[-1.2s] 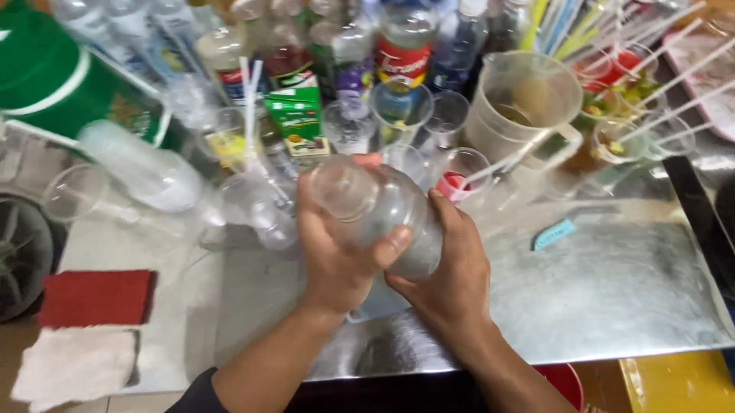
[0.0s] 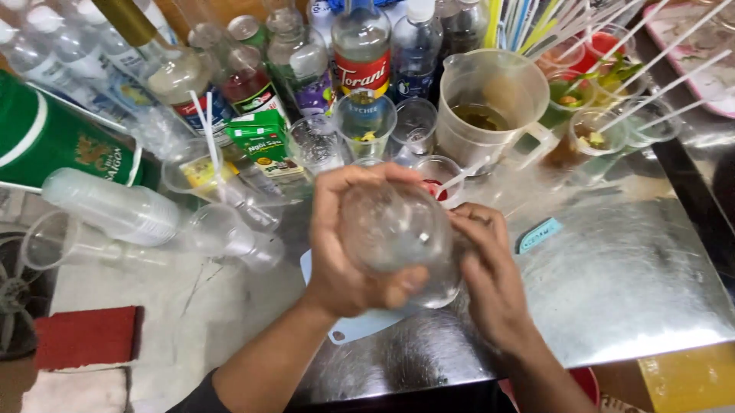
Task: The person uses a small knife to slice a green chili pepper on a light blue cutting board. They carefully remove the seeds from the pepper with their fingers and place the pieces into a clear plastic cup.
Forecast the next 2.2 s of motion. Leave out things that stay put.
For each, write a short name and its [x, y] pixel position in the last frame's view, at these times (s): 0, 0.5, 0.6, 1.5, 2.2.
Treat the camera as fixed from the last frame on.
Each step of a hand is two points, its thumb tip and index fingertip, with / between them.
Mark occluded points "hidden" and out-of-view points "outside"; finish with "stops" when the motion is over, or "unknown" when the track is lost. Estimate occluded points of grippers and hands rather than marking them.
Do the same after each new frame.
clear plastic shaker lid: [388, 229] [249, 187] [250, 177] [207, 296] [184, 318]
clear plastic shaker cup: [434, 273] [433, 248] [476, 236] [507, 214] [507, 214]
left hand: [420, 283]/[375, 185] [257, 227]/[206, 143] [271, 204]/[217, 135] [244, 311]/[194, 271] [199, 349]/[118, 306]
right hand: [465, 251]/[444, 220] [406, 289]/[447, 207] [447, 274]/[499, 198] [346, 294]/[357, 256] [227, 302]/[223, 265]

